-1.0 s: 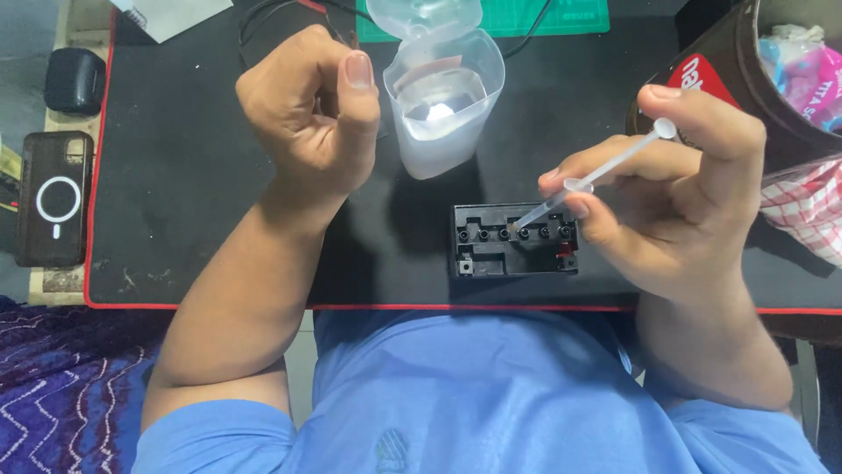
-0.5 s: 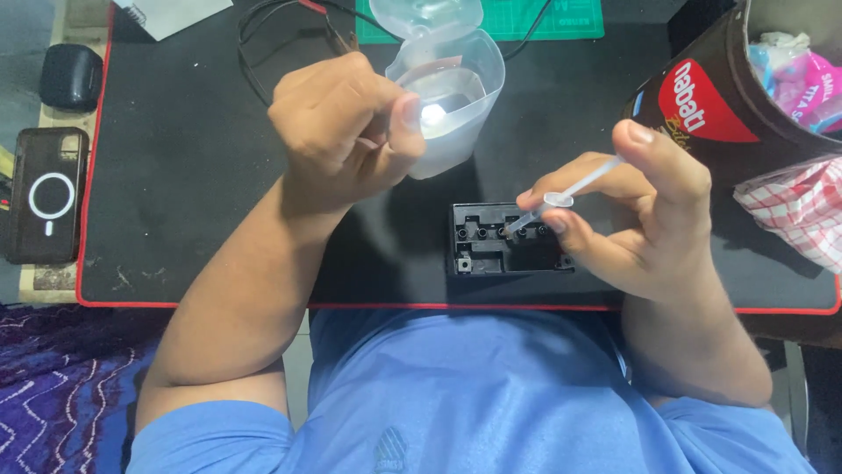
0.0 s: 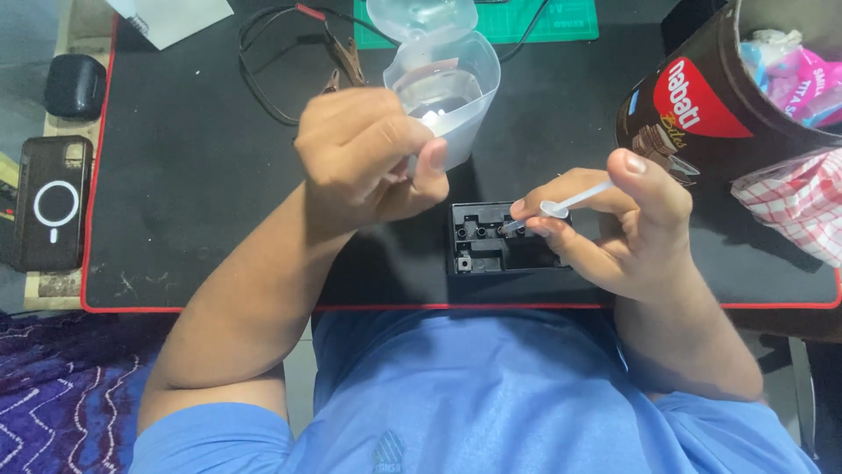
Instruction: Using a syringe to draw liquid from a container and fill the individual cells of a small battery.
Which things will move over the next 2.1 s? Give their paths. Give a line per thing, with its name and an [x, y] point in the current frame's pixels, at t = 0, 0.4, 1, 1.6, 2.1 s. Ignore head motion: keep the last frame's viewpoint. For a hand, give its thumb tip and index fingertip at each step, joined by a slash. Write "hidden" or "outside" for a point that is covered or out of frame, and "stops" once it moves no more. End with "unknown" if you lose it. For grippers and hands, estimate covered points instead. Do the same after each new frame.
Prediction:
small clear plastic syringe: [556, 208] [566, 204] [561, 186] [587, 188] [587, 194]
left hand: [437, 138]/[422, 154] [500, 248]/[471, 235] [521, 215]/[518, 197] [512, 190]/[532, 198] [530, 213]/[532, 205]
right hand: [542, 221]/[622, 164] [547, 219]/[629, 170] [559, 211]/[619, 131] [568, 209]/[676, 141] [572, 206]/[678, 156]

